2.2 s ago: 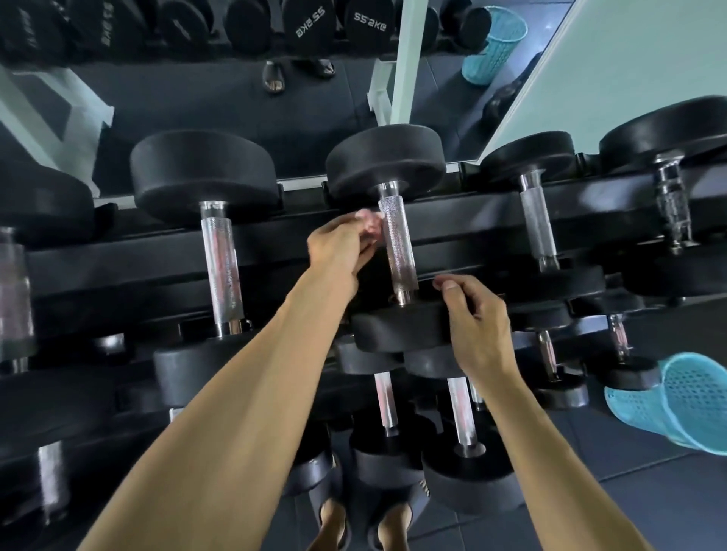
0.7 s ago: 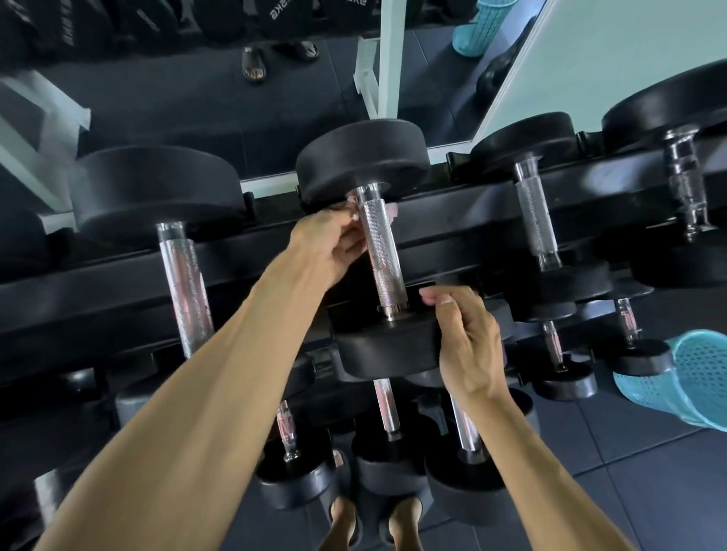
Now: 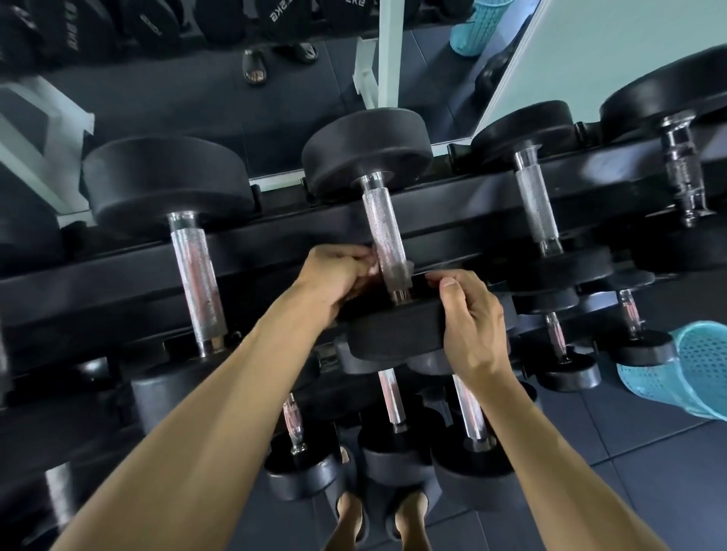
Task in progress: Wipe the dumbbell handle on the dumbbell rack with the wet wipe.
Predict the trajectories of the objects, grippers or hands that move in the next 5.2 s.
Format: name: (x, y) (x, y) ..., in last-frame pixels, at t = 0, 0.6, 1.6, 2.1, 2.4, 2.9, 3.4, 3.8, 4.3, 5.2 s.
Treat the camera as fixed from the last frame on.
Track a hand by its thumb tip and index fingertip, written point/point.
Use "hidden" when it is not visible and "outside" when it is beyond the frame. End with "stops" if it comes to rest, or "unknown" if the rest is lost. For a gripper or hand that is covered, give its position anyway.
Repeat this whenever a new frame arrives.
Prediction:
pink wet wipe: (378, 268) (372, 238) (388, 279) (386, 272) (378, 239) (372, 213) (387, 233) (391, 244) (396, 230) (412, 280)
left hand: (371, 273)/(378, 256) (373, 254)/(381, 234) (394, 280)/(381, 277) (391, 292)/(383, 278) (384, 250)/(372, 244) (383, 230)/(365, 220) (400, 246)/(382, 240) (403, 260)/(383, 252) (400, 231)/(387, 230) (415, 277)/(408, 277)
right hand: (450, 280)/(424, 282) (450, 280)/(423, 288) (451, 279)/(424, 287) (447, 280)/(426, 284) (435, 286)/(427, 274) stops

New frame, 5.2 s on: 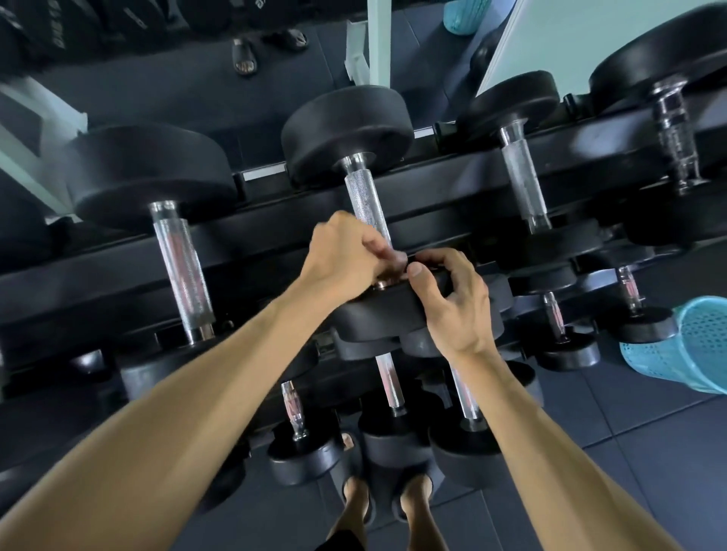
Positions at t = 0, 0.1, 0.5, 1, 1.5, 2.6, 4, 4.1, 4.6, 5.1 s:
pink wet wipe: (398, 261) (386, 212) (397, 265) (383, 196) (404, 229) (398, 255) (184, 216) (182, 213) (186, 234) (203, 281)
left hand: (401, 258)/(394, 259) (390, 206)/(382, 216) (380, 273)/(394, 265) (377, 201)/(384, 196) (392, 219)/(406, 235) (399, 253)/(398, 254) (162, 326)/(174, 351) stops
right hand: (417, 261)/(412, 260) (417, 264)/(413, 258) (419, 261)/(413, 258) (421, 264)/(416, 256) (419, 268)/(415, 252) (410, 279)/(420, 229) (176, 215)/(178, 214) (182, 217)/(176, 212) (184, 243)/(176, 238) (205, 289)/(194, 284)

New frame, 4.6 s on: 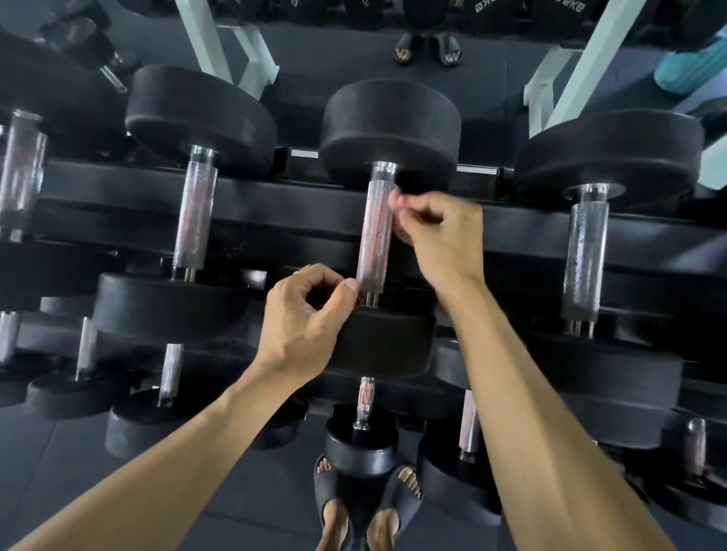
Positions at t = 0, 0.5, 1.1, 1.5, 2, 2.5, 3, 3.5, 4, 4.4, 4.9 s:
pink wet wipe: (396, 201) (391, 251) (391, 245) (389, 252) (392, 262) (394, 253) (388, 281) (397, 228) (392, 250) (394, 231) (402, 189)
right hand: (390, 209)/(386, 202) (388, 259)/(383, 250) (392, 254)/(394, 246) (385, 259)/(391, 256) (392, 275)/(390, 267) (390, 260)/(393, 249) (391, 290)/(390, 270) (395, 236)/(395, 220) (389, 264)/(376, 250) (386, 243)/(379, 228) (394, 193)/(394, 184)

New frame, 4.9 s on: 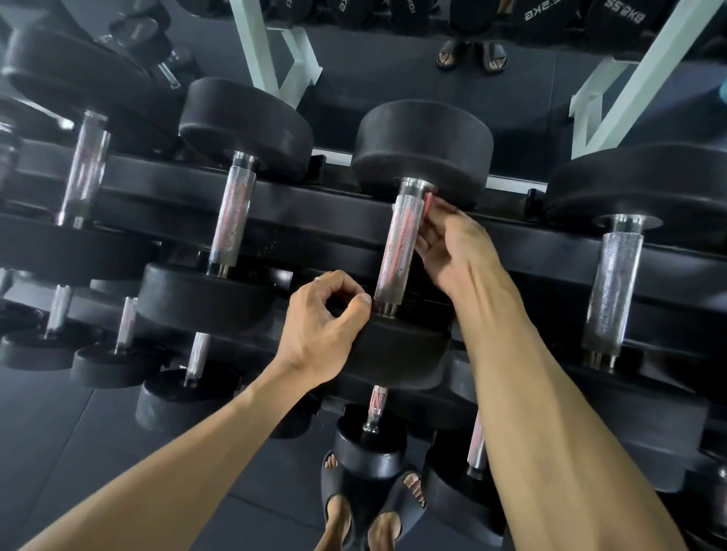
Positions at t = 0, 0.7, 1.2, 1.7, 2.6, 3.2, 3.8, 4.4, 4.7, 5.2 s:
pink wet wipe: (428, 203) (381, 238) (407, 250) (437, 263) (384, 206) (396, 201) (389, 238) (398, 201) (388, 237) (386, 225)
left hand: (365, 294)/(364, 309) (364, 295)/(364, 311) (364, 294)/(364, 311) (362, 295)/(365, 314) (385, 212)/(378, 202) (399, 195)/(400, 197) (395, 243)/(395, 245) (397, 211)/(398, 204) (392, 238)/(389, 235) (391, 232)/(388, 228)
right hand: (420, 207)/(421, 198) (406, 245)/(385, 237) (416, 298)/(393, 288) (445, 272)/(434, 254) (435, 301)/(427, 288) (422, 302)/(409, 297) (419, 301)/(406, 300) (386, 306)/(408, 297) (390, 305)/(408, 298) (392, 303)/(405, 299)

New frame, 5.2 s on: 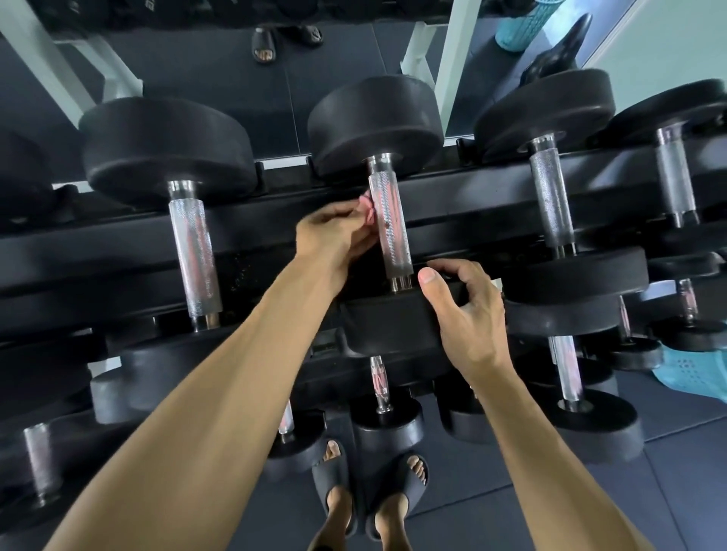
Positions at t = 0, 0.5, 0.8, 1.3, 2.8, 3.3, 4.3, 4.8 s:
pink wet wipe: (367, 208) (375, 246) (378, 233) (380, 228) (372, 171) (386, 214) (395, 176) (406, 227)
left hand: (372, 213)/(371, 209) (382, 268)/(376, 258) (387, 249)/(376, 241) (392, 241)/(381, 235) (385, 186)/(375, 177) (398, 218)/(388, 213) (402, 173)/(397, 168) (417, 232)/(406, 225)
right hand: (428, 269)/(422, 265) (429, 270)/(425, 264) (429, 268)/(425, 265) (426, 271)/(422, 270) (431, 269)/(423, 268) (432, 267)/(424, 268) (437, 279)/(426, 256) (467, 273)/(435, 259)

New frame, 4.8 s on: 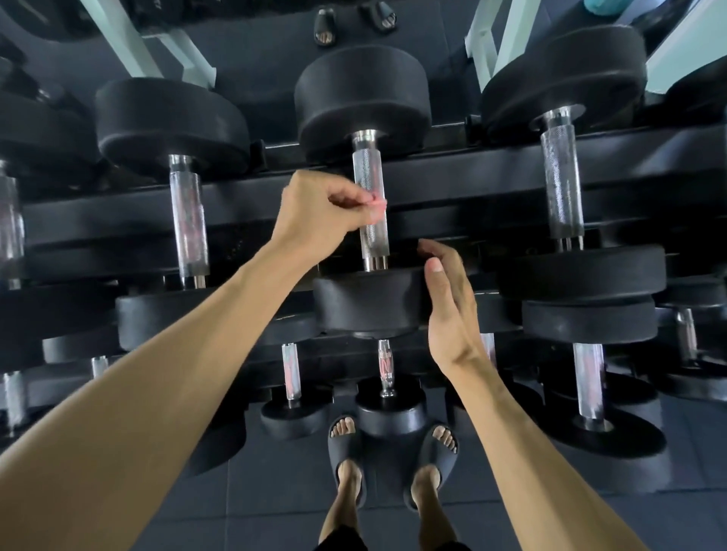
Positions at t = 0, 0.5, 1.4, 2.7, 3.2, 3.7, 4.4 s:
pink wet wipe: (377, 207) (385, 252) (381, 200) (386, 223) (387, 232) (494, 289) outside
left hand: (389, 213)/(378, 205) (389, 253)/(384, 245) (393, 196)/(391, 189) (392, 214)/(397, 221) (391, 228)/(398, 227) (511, 303)/(508, 292) outside
right hand: (431, 258)/(414, 244) (430, 267)/(426, 250) (421, 275)/(429, 239) (408, 277)/(426, 241) (415, 279)/(436, 246) (486, 312)/(508, 276) outside

